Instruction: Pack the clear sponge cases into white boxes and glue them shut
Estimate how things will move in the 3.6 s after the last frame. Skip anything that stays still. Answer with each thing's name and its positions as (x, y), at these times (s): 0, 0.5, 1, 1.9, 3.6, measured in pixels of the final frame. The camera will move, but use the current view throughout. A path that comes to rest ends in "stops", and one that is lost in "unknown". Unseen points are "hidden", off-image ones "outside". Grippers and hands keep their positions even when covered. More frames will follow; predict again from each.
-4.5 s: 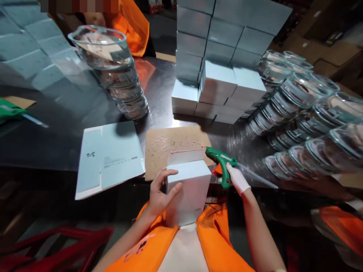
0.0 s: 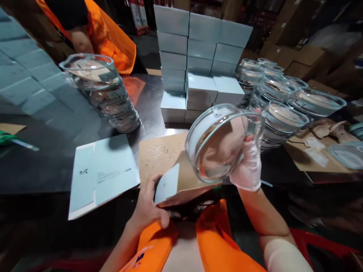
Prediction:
white cardboard box: (177, 189) (185, 179) (187, 178) (176, 189) (183, 192)

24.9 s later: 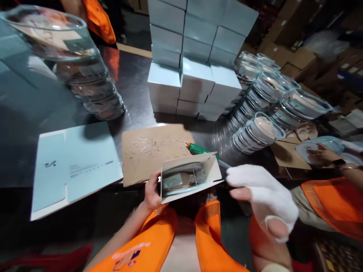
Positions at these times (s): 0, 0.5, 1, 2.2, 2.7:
green hot glue gun: (199, 150) (199, 150) (199, 150) (227, 170) hidden
white cardboard box: hidden (187, 174) (181, 171) (178, 191) (181, 189)

